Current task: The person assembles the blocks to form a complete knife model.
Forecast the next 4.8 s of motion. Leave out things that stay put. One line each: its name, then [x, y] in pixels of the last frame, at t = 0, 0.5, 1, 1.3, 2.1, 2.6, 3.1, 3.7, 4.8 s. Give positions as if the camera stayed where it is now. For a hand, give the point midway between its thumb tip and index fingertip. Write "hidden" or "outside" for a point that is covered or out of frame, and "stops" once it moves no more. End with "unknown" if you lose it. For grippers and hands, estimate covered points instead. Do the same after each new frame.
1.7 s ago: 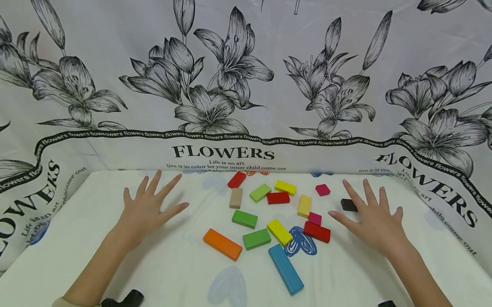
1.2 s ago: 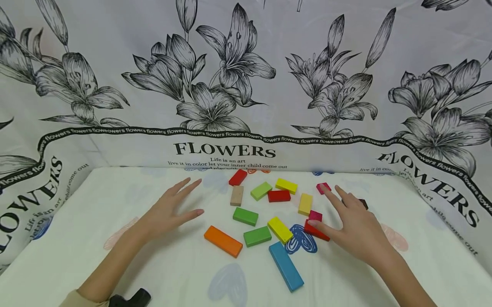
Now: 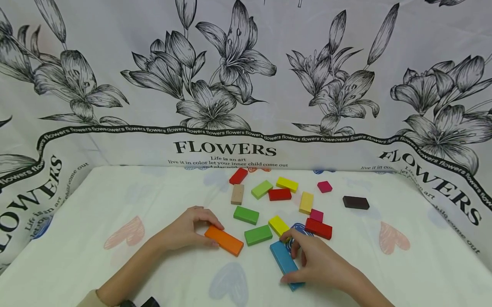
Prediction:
long orange block: [224, 240] [224, 238] [223, 237] [223, 237] [220, 234] [212, 230] [211, 230] [209, 230] [205, 229]
long blue block: [286, 263] [283, 260] [277, 257] [272, 253] [265, 229] [257, 229] [249, 231] [246, 231] [237, 228]
green block: [258, 235] [258, 235] [258, 235] [258, 235] [252, 217] [246, 215] stops
green block: [246, 215] [246, 215] [246, 215] [246, 215] [245, 207] stops
bright yellow block: [279, 226] [279, 226] [279, 226] [279, 226] [266, 205] stops
left hand: [216, 239] [215, 238] [215, 238] [214, 239] [212, 235] [205, 232] [205, 233] [207, 233] [217, 233]
right hand: [275, 260] [276, 263] [269, 262] [265, 257] [259, 233] [251, 232] [244, 236] [241, 235] [247, 222]

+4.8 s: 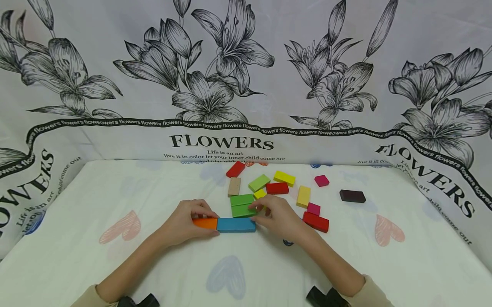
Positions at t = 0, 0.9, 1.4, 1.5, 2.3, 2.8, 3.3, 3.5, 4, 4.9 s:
green block: [244, 210] [250, 211] [267, 213] [268, 214] [268, 218] stops
left hand: [214, 228] [213, 227] [211, 226] [211, 226] [211, 223] [212, 222] [211, 221] [212, 221] [211, 221] [202, 219]
right hand: [244, 217] [252, 214] [269, 215] [271, 216] [268, 221] [266, 223] [264, 224] [264, 224] [264, 224] [266, 220]

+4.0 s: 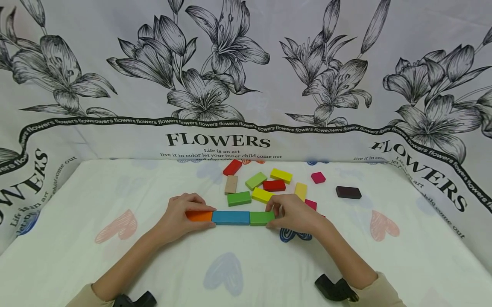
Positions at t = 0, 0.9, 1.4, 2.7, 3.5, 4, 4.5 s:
green block: [239, 198] [239, 198] [239, 198] [239, 198] [249, 195] [263, 199] [278, 204]
right hand: [261, 221] [263, 217] [259, 206] [230, 200] [239, 197] [255, 199] [269, 206]

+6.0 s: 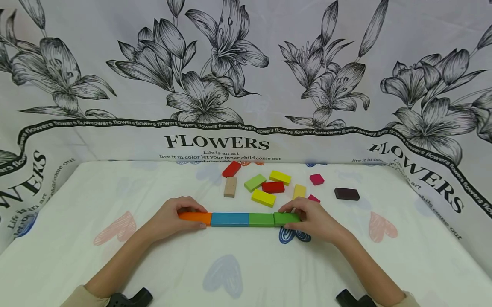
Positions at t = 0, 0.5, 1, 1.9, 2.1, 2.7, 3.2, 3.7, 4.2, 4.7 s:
right hand: [277, 221] [275, 222] [276, 222] [275, 215] [272, 205] [244, 183] [229, 180] [225, 183] [223, 192] [222, 194]

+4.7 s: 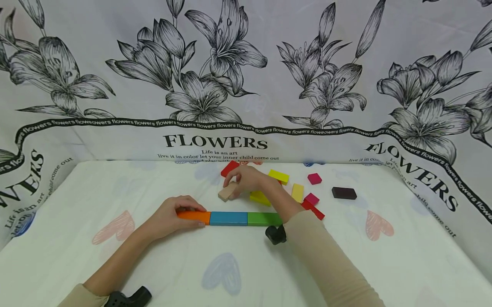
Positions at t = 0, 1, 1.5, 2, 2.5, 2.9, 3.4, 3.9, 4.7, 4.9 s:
plain tan wooden block: [228, 191] [234, 188] [245, 190] [262, 194] [282, 198] [295, 207] [300, 214] [306, 214] stops
right hand: [221, 193] [226, 190] [238, 191] [254, 195] [274, 199] [288, 208] [293, 216] [298, 214] [302, 217] [302, 217]

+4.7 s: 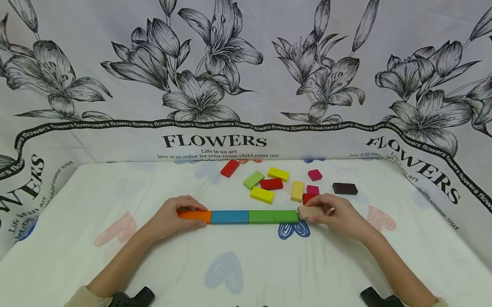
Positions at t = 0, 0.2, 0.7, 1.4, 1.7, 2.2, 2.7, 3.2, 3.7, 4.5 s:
red block: [310, 199] [310, 199] [310, 199] [310, 199] [310, 199] [310, 199] [315, 200] [316, 201] [316, 197] [281, 204]
right hand: [302, 214] [302, 214] [301, 217] [300, 217] [299, 218] [307, 207] [316, 201] [315, 202] [316, 198] [283, 204]

